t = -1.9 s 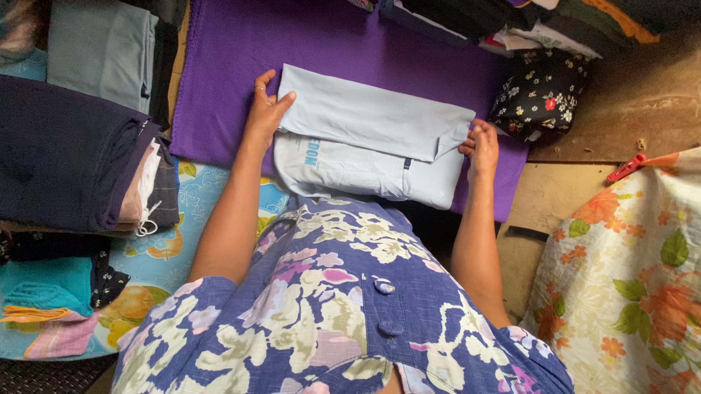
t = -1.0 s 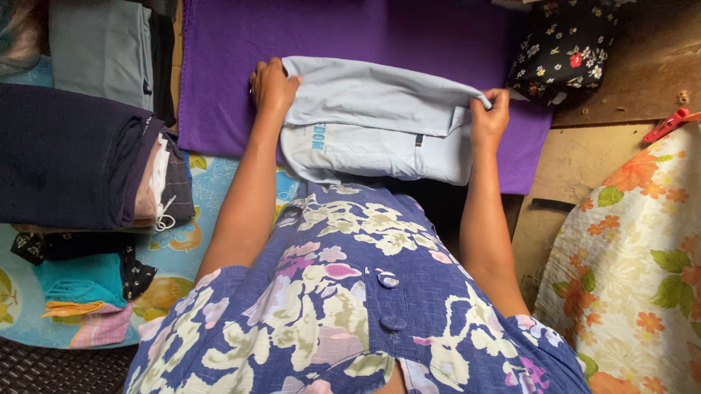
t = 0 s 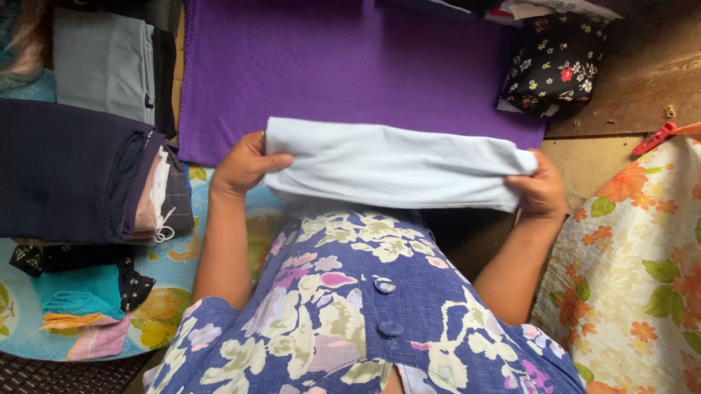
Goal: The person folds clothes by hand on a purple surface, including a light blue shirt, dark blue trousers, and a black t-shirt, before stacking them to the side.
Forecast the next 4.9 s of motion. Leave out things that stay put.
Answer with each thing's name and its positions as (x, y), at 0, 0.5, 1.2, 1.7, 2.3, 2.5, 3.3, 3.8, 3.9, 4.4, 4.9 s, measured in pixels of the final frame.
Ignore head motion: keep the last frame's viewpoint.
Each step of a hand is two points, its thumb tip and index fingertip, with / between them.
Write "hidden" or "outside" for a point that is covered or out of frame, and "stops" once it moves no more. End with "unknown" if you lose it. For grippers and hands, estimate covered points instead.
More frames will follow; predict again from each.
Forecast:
light blue shirt: (394, 164) (378, 98) (374, 96) (372, 96) (377, 104) (379, 104) (376, 118) (380, 118) (379, 117) (382, 122) (385, 117)
left hand: (290, 160)/(297, 141) (300, 44)/(288, 24) (285, 65)/(266, 48) (355, 54)/(354, 21) (326, 51)/(311, 17) (314, 68)/(299, 32) (279, 159)/(270, 158) (305, 182)/(295, 180) (305, 183)/(299, 182) (293, 187)/(293, 191) (298, 163)/(301, 156)
right hand: (508, 177)/(517, 154) (482, 73)/(495, 65) (462, 105)/(475, 90) (367, 54)/(382, 20) (431, 70)/(463, 44) (439, 104)/(469, 74) (447, 182)/(464, 183) (366, 206)/(369, 196) (357, 201)/(357, 196) (358, 200)/(359, 212) (369, 182)/(369, 169)

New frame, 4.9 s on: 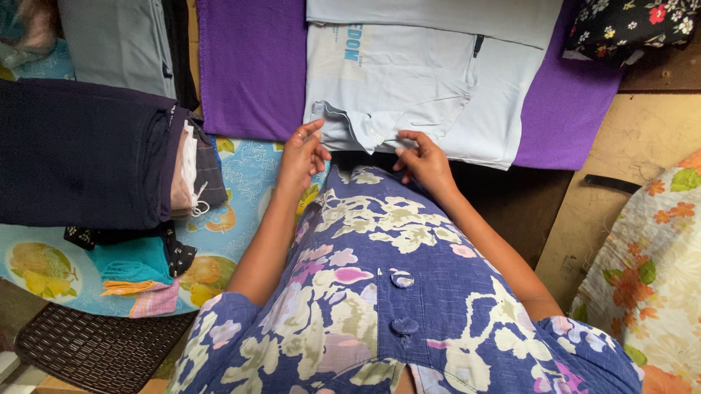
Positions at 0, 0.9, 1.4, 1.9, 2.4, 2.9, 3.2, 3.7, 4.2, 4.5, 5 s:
light blue shirt: (418, 74) (421, 72) (421, 73) (428, 53) (448, 55) (439, 49) (470, 7) outside (441, 33) (423, 80) (419, 77)
left hand: (320, 133)/(323, 124) (320, 125)/(308, 120) (309, 135)/(297, 125) (378, 123)/(384, 85) (340, 118)/(323, 83) (316, 77)/(308, 63) outside outside (310, 44)/(299, 44) (308, 102)/(288, 93) (323, 67)/(326, 51)
right hand: (398, 152)/(399, 136) (395, 110)/(411, 89) (395, 150)/(394, 133) (401, 107)/(425, 68) (509, 128)/(548, 113) (521, 123)/(518, 124) (575, 72)/(574, 58) (556, 58)/(597, 47) (525, 97)/(548, 80) (495, 139)/(522, 124) (488, 92)/(494, 68)

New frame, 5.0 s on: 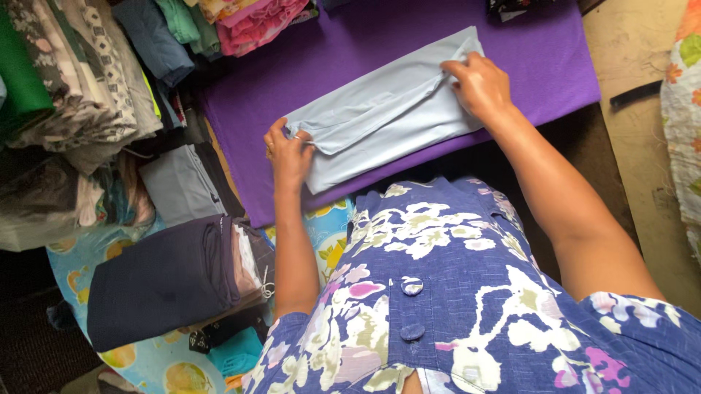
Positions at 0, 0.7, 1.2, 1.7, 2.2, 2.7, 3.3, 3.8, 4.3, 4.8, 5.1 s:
light blue shirt: (386, 112) (413, 100) (396, 107) (399, 107) (399, 100) (391, 104) (391, 111) (381, 117) (371, 117) (372, 119) (354, 129)
left hand: (313, 149)/(308, 137) (371, 127)/(356, 100) (338, 131)/(318, 110) (337, 130)/(317, 110) (338, 130)/(318, 110) (333, 129)/(312, 107) (338, 124)/(310, 110) (366, 125)/(344, 102) (321, 127)/(296, 111) stops
right hand: (455, 84)/(444, 65) (364, 148)/(364, 110) (450, 75)/(462, 44) (474, 42)/(483, 34) (378, 139)/(374, 98) (401, 97)/(419, 49) (429, 73)/(447, 29) (417, 81)/(433, 40) (451, 67)/(465, 27) (460, 73)/(480, 49) (404, 99)/(410, 73)

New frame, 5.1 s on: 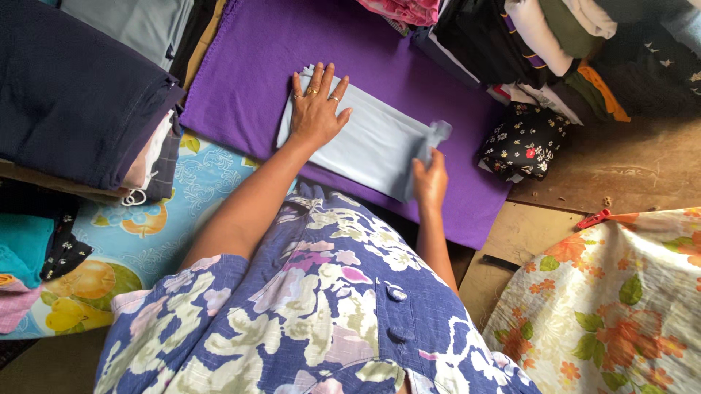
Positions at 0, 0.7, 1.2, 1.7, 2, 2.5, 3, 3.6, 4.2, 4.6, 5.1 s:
light blue shirt: (367, 137) (358, 133) (359, 131) (360, 131) (359, 130) (360, 133) (363, 139) (386, 133) (422, 136) (413, 146) (389, 139)
right hand: (416, 157)/(431, 148) (387, 140)/(415, 123) (372, 166)/(399, 138) (376, 158)/(397, 129) (391, 165)/(399, 135) (367, 143)/(398, 118) (342, 155)/(373, 121) (435, 125)/(424, 107) (431, 147)/(432, 134) (427, 154)/(455, 133) (386, 139)/(414, 118)

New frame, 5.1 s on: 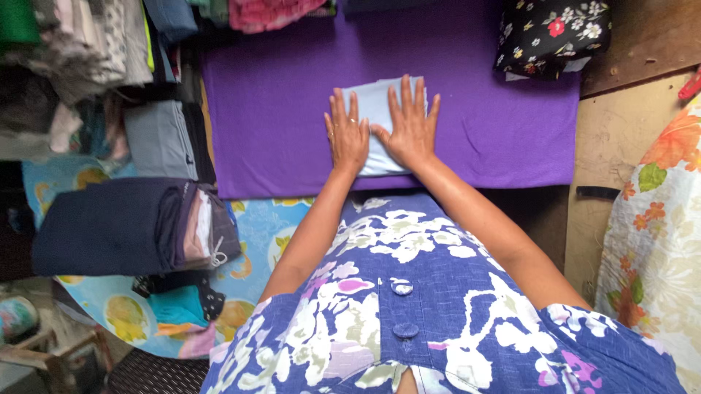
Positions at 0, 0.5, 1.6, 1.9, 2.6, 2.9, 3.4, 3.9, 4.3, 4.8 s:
light blue shirt: (379, 123) (383, 127) (365, 142) (367, 141) (384, 130) (384, 129) (378, 137) (359, 137) (353, 143) (368, 155)
left hand: (366, 120)/(353, 92) (369, 116)/(358, 92) (382, 127)/(357, 95) (372, 130)/(356, 102) (425, 66)/(425, 62) (428, 64)/(423, 58) (426, 70)/(420, 64) (338, 129)/(340, 111) (357, 132)/(344, 119) (393, 143)/(379, 121)
right hand: (371, 127)/(391, 89) (396, 136)/(408, 105) (417, 97)/(427, 101) (436, 109)/(443, 117) (424, 149)/(435, 152) (428, 147)/(438, 152) (426, 149)/(436, 151) (358, 149)/(350, 122) (378, 136)/(397, 97) (401, 124)/(416, 107)

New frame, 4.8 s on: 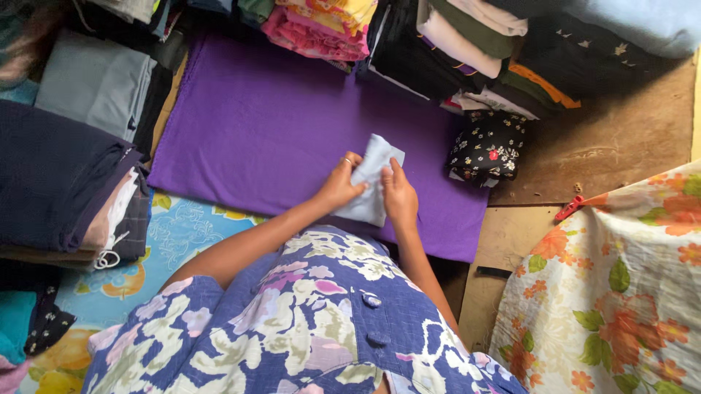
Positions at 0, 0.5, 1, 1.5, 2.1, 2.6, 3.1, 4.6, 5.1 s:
light blue shirt: (372, 181) (414, 204) (544, 108) outside outside outside hidden hidden hidden
grey shirt with navy sleeves: (96, 82) (96, 82) (96, 82) (96, 82) (96, 82) (96, 73) (283, 129) (445, 167) (370, 151)
left hand: (366, 185)/(360, 163) (385, 230)/(404, 223) (341, 185)/(344, 167) (344, 196)/(347, 179) (198, 97)/(197, 94) (129, 78)/(125, 76) (341, 175)/(341, 175) (273, 147)/(278, 131) (272, 188)/(267, 180)
right hand: (384, 170)/(390, 164) (433, 190)/(410, 190) (556, 123)/(569, 87) outside (485, 70)/(487, 66) (371, 169)/(370, 166) (366, 166)/(366, 161) (579, 170)/(591, 153) (425, 45)/(411, 23)

